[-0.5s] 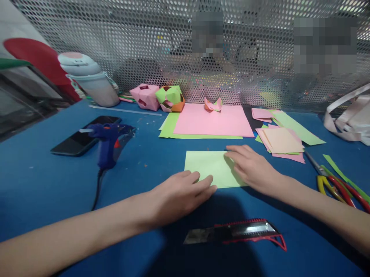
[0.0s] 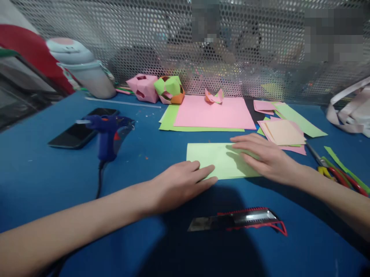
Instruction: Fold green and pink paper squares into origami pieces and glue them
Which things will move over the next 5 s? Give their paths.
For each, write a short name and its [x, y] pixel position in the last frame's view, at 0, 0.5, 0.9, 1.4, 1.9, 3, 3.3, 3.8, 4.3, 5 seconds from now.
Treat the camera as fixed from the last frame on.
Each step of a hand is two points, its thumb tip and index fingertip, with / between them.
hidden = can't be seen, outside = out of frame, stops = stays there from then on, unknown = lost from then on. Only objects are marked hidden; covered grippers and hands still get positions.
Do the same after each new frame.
left hand: [200, 183]/[214, 181] [202, 180]/[213, 180] [196, 181]/[216, 180] [193, 181]/[215, 180] [192, 180]/[210, 172] [185, 183]/[194, 182] [186, 183]/[193, 183] [184, 183]/[189, 184] [184, 180]/[187, 185] [184, 179]/[187, 185]
right hand: [244, 156]/[230, 150] [274, 176]/[267, 172] [275, 177]/[266, 175] [275, 177]/[265, 174] [277, 177]/[263, 176] [282, 180]/[266, 175] stops

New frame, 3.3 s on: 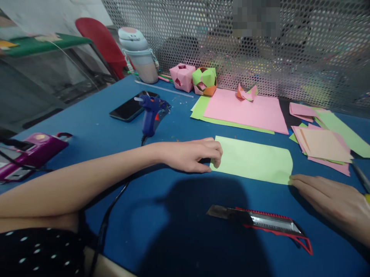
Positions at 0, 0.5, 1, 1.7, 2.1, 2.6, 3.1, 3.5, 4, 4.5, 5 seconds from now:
left hand: [211, 170]/[217, 171] [208, 169]/[214, 171] [209, 167]/[212, 172] [209, 166]/[211, 172] [212, 165]/[210, 172] [215, 161]/[212, 172] [216, 160]/[213, 172] [216, 162]/[214, 173] [218, 164]/[217, 172] [217, 175]/[227, 179] [231, 185]/[242, 177]
right hand: [313, 194]/[292, 185] [312, 194]/[292, 184] [312, 194]/[292, 184] [312, 194]/[292, 184] [303, 188]/[292, 181] [308, 186]/[294, 184] [307, 185]/[291, 181] [313, 185]/[293, 184] [303, 183]/[295, 184] [301, 189]/[293, 190] [288, 188]/[266, 174]

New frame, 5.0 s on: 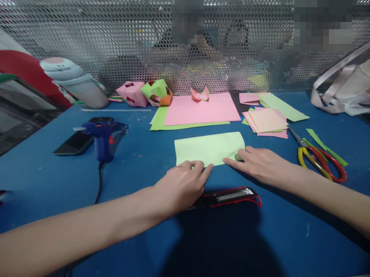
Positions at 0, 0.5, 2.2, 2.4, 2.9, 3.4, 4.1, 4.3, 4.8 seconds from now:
left hand: [196, 179]/[208, 169] [195, 164]/[198, 163] [215, 186]/[212, 166] [215, 188]/[216, 164] [218, 188]/[211, 165] [219, 188]/[220, 160] [219, 190]/[218, 164] [219, 185]/[215, 160] [211, 157]/[217, 147]
right hand: [244, 164]/[225, 159] [225, 167]/[224, 144] [201, 168]/[188, 152] [218, 167]/[209, 146] [211, 169]/[195, 155] [180, 155]/[168, 149] [232, 152]/[223, 130] [227, 153]/[218, 131] [225, 159]/[214, 142]

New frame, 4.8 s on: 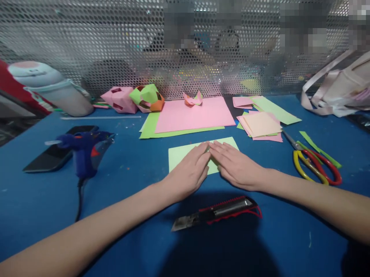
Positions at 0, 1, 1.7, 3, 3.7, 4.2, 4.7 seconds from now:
light green folded paper sheet: [205, 158] [206, 157] [207, 157] [210, 145] stops
left hand: [207, 166]/[213, 155] [212, 167]/[208, 147] [191, 156]/[191, 144] [191, 146]/[190, 139] [187, 170]/[191, 169] [204, 179]/[210, 167] [198, 186]/[202, 170]
right hand: [221, 167]/[209, 150] [206, 170]/[205, 144] [236, 141]/[228, 143] [238, 143]/[223, 127] [224, 166]/[215, 160] [216, 168]/[212, 166] [239, 162]/[238, 164]

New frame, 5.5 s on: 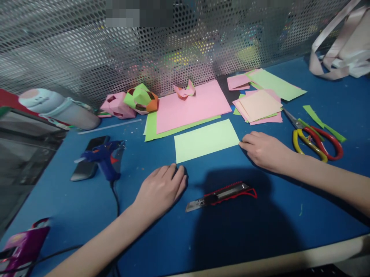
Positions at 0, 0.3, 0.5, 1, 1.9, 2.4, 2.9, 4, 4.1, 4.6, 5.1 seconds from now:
red and black utility knife: [222, 196] [222, 196] [222, 196] [222, 196] [222, 196] [222, 196] [221, 192] [260, 147] [261, 148] stops
left hand: [185, 178]/[182, 170] [193, 151]/[191, 139] [203, 148]/[199, 129] [202, 149]/[200, 130] [200, 143]/[199, 126] [195, 137]/[198, 137] [190, 139]/[192, 138] [187, 146]/[189, 148] [189, 146]/[190, 145] [209, 148]/[221, 140] [212, 149]/[224, 141]
right hand: [248, 148]/[242, 149] [242, 153]/[232, 149] [239, 151]/[233, 142] [237, 123]/[229, 120] [234, 122]/[223, 115] [234, 113]/[228, 106] [233, 215]/[221, 191] [273, 151]/[264, 142] [274, 152]/[265, 143] [274, 155]/[265, 146] [275, 156]/[263, 148]

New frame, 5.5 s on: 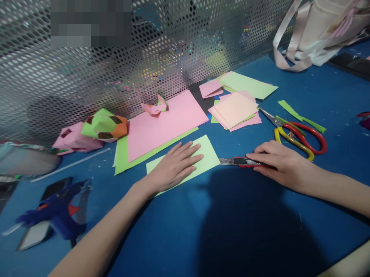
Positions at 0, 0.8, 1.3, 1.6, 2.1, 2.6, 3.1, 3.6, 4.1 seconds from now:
red and black utility knife: [246, 162] [243, 164] [241, 168] [240, 169] [237, 175] [234, 178] [229, 178] [228, 181] [220, 183]
right hand: [259, 166]/[246, 158] [257, 170]/[243, 160] [256, 173]/[241, 163] [255, 175]/[241, 164] [255, 185]/[239, 172] [250, 188]/[234, 174] [245, 188]/[231, 176] [243, 191]/[227, 179] [237, 194]/[222, 182]

